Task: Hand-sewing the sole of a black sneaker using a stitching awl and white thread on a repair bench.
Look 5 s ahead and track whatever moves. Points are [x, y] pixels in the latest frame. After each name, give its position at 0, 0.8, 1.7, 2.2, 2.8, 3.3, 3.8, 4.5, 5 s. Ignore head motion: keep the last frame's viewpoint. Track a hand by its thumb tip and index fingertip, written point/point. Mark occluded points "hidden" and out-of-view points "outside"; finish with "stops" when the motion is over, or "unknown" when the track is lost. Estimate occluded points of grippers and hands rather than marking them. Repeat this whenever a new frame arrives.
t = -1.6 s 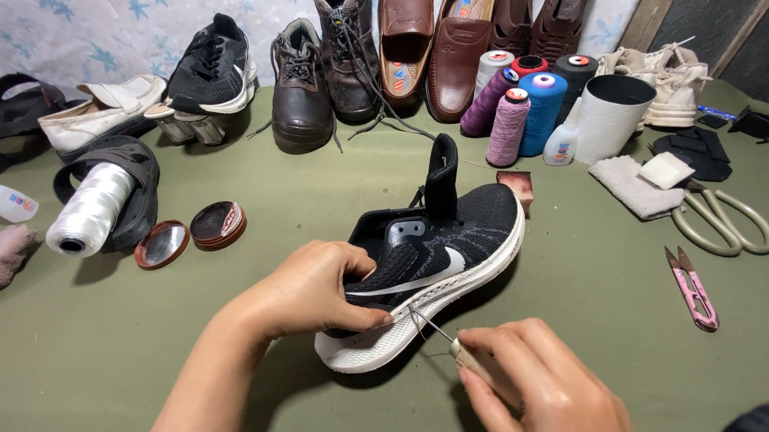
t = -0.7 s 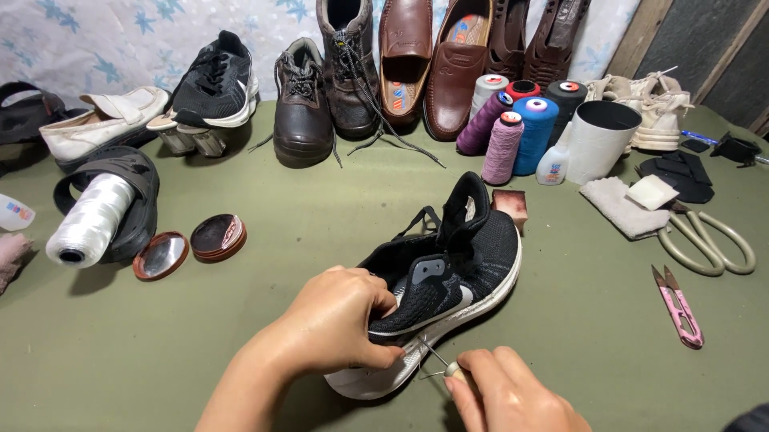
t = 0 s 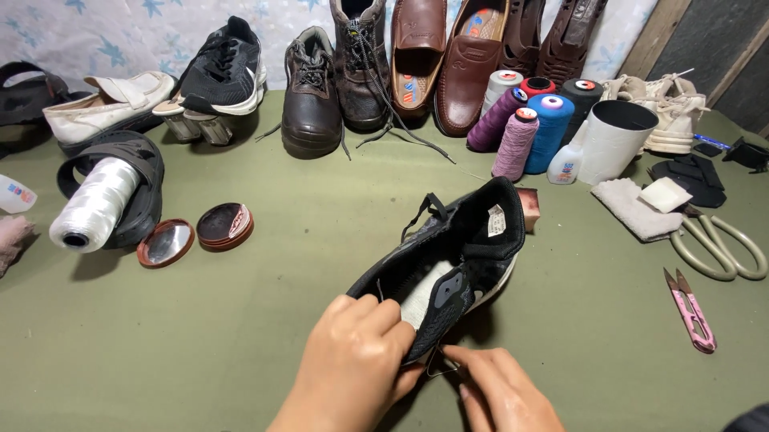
black sneaker with white sole: [439, 278] [424, 277] [427, 274] [433, 276] [430, 272] [433, 278] [457, 285] stops
white stitching thread: [442, 372] [353, 327] [372, 314] [439, 367] stops
left hand: [416, 357]/[392, 353] [363, 366]/[367, 401] [394, 342]/[392, 379] [430, 369]/[398, 349] [423, 355]/[394, 347] [425, 343]/[397, 358] [401, 358]/[403, 381] [391, 369]/[401, 380] [383, 358]/[395, 392]
right hand: [471, 387]/[442, 350] [481, 380]/[451, 356] [486, 381]/[455, 346] [463, 379]/[444, 339] [455, 378]/[437, 337] [456, 385]/[466, 295] [488, 420]/[447, 373] [476, 398]/[441, 372] [477, 403]/[439, 371]

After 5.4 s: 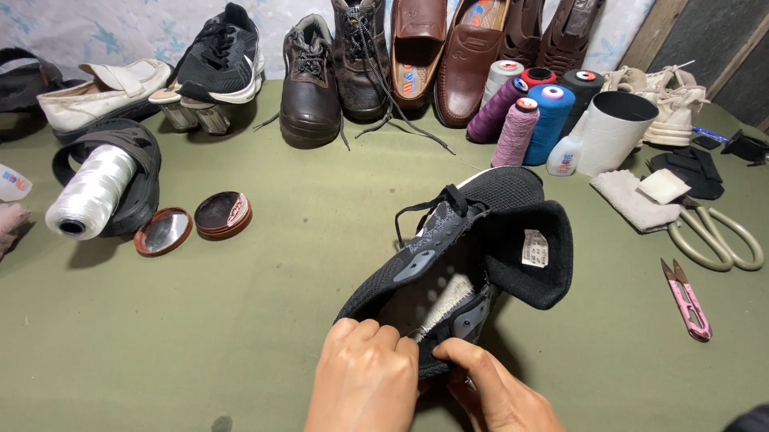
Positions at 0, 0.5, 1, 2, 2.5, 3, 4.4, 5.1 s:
black sneaker with white sole: [452, 270] [446, 265] [444, 255] [454, 252] stops
stitching awl with wooden handle: hidden hidden [470, 352] [463, 346] [469, 343] [472, 346] [482, 342] [482, 348]
white stitching thread: [441, 353] [441, 353] [441, 353] [434, 337] [434, 337] [434, 339] [445, 310] [445, 312]
left hand: [385, 356]/[396, 374] [418, 349]/[398, 362] [412, 332]/[397, 315] [420, 320]/[408, 293] stops
right hand: [467, 390]/[439, 353] [470, 374]/[435, 335] [452, 347]/[475, 306] [459, 355]/[447, 314] [474, 360]/[457, 321] [471, 356]/[452, 322] [479, 351]/[462, 314] [480, 359]/[460, 325]

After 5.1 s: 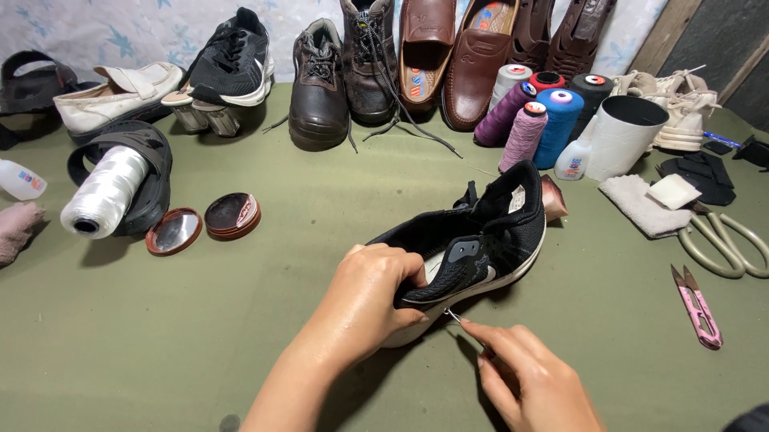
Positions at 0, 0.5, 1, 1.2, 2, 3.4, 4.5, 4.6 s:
black sneaker with white sole: [459, 252] [458, 253] [457, 252] [454, 250] [430, 243] [431, 245] stops
stitching awl with wooden handle: [488, 350] [589, 335] [576, 321] [598, 341] stops
white stitching thread: [451, 314] [474, 327] [474, 327] [474, 327] [450, 258] [470, 255] [477, 275] [466, 290]
left hand: [421, 321]/[412, 297] [421, 321]/[411, 297] [422, 318]/[413, 298] [425, 315]/[414, 296] [443, 280]/[428, 291] [394, 305]/[395, 298] [432, 284]/[435, 264] [434, 284]/[435, 264]
right hand: [485, 362]/[465, 327] [568, 314]/[587, 275] [557, 322]/[562, 284] [486, 323]/[493, 290] [456, 253]/[464, 258] [480, 255]/[479, 263] [483, 277]/[481, 282] [472, 294]/[482, 298]

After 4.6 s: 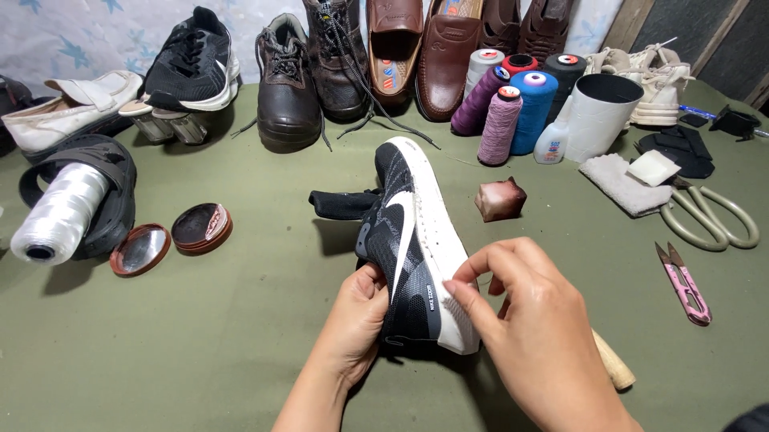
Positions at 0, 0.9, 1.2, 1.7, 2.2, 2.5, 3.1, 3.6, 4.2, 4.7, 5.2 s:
stitching awl with wooden handle: [608, 358] [608, 358] [608, 358] [608, 358] [608, 358] [608, 358] [608, 358] [608, 358] [608, 358] [608, 358] [589, 303]
white stitching thread: [445, 284] [422, 311] [410, 316] [404, 316] [403, 315] [404, 313] [405, 319] [406, 324] [416, 319] [482, 275] [423, 307]
left hand: [416, 280]/[416, 259] [419, 289]/[427, 274] [418, 293]/[422, 280] [413, 297]/[420, 279] [414, 301]/[422, 285] [406, 290]/[415, 283] [368, 327]/[384, 312] [370, 338]/[385, 329] [398, 273]/[389, 287] [381, 256]/[346, 278] [373, 259]/[350, 284]
right hand: [453, 288]/[464, 291] [432, 316]/[444, 324] [419, 316]/[428, 323] [411, 315]/[425, 322] [411, 314]/[425, 322] [410, 314]/[422, 323] [437, 316]/[446, 334] [416, 318]/[423, 330] [420, 322]/[429, 330] [515, 291]/[521, 299] [566, 308]/[563, 300]

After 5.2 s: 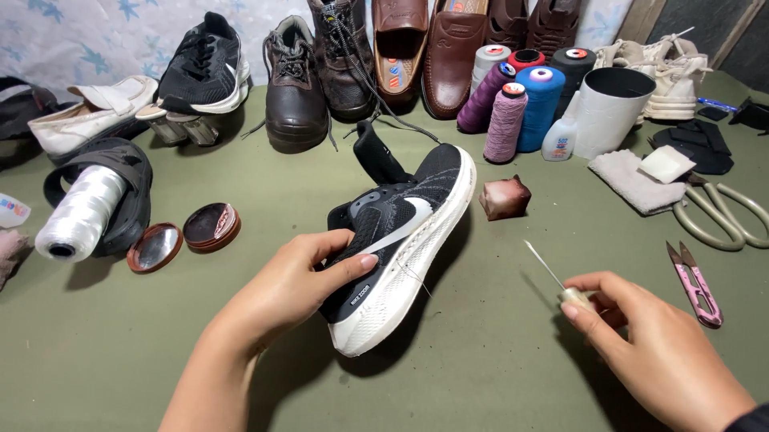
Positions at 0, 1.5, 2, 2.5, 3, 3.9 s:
black sneaker with white sole: [402, 246] [403, 245] [404, 248] [410, 251] [416, 253] [427, 251]
stitching awl with wooden handle: [580, 302] [469, 324] [468, 324] [462, 328] [464, 330] [468, 331]
left hand: [372, 257]/[348, 282] [388, 267]/[347, 275] [401, 283]/[355, 287] [402, 286]/[359, 288] [407, 289]/[363, 289] [421, 299]/[382, 299]
right hand: [569, 307]/[567, 299] [474, 331]/[465, 314] [475, 323]/[466, 309] [473, 318]/[474, 322] [464, 341]/[472, 322] [471, 343]/[496, 340]

